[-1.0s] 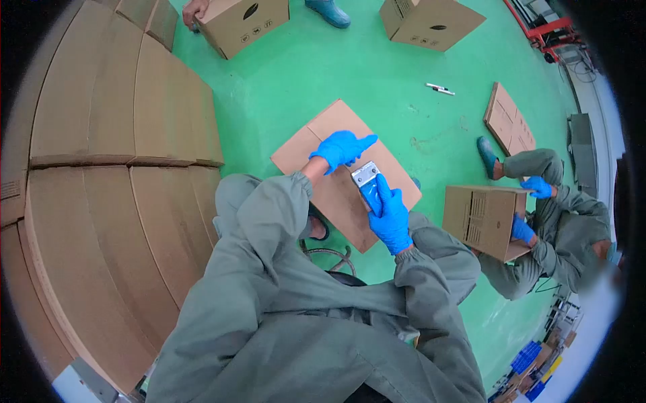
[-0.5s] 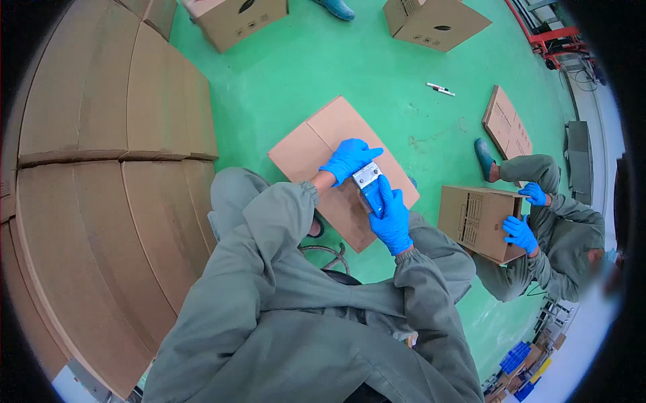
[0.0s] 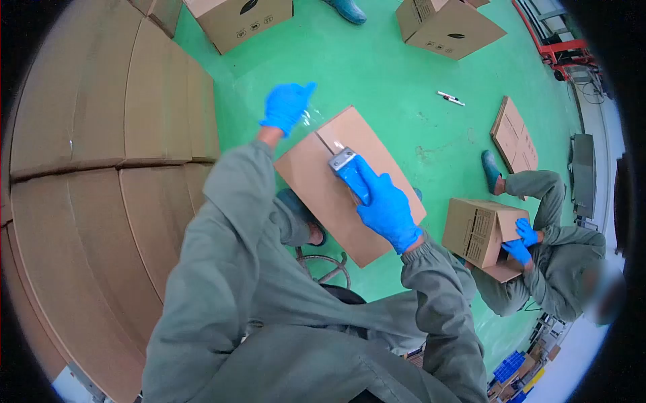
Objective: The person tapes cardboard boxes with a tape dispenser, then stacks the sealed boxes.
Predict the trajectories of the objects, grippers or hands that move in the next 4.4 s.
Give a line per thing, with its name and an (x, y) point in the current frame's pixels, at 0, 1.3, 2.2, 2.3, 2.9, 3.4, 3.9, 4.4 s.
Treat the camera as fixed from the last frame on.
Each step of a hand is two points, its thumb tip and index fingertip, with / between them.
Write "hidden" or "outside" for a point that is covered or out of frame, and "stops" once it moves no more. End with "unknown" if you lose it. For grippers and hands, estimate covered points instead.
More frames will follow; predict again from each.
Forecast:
blue tape dispenser with tape roll: (350, 173) (402, 246) (403, 240) (410, 228) (477, 262) hidden (469, 291) (475, 241)
brown cardboard box: (350, 186) (349, 180) (326, 159) (331, 160) outside (62, 369) hidden hidden
brown cardboard box: (485, 237) (485, 237) (485, 237) (485, 237) (485, 237) (485, 237) (485, 237) (366, 65)
left hand: (316, 88)/(302, 102) (340, 116)/(313, 126) (309, 94)/(284, 107) (314, 99)/(291, 111) unknown
right hand: (367, 200)/(366, 159) (413, 268)/(408, 238) (408, 247)/(404, 229) (408, 241)/(405, 225) (459, 298)/(487, 247) unknown

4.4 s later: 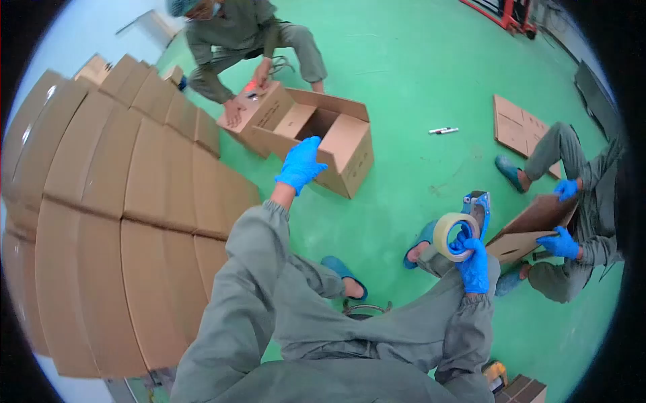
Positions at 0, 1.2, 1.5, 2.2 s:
blue tape dispenser with tape roll: (463, 229) (371, 212) (373, 212) (355, 223)
brown cardboard box: (325, 143) (351, 238) (356, 238) (363, 235)
left hand: (326, 151)/(316, 140) (359, 243)/(343, 236) (333, 211)/(326, 192) (342, 202)/(337, 189)
right hand: (467, 243)/(462, 227) (374, 227)/(387, 204) (371, 226)/(388, 205) (365, 239)/(360, 211)

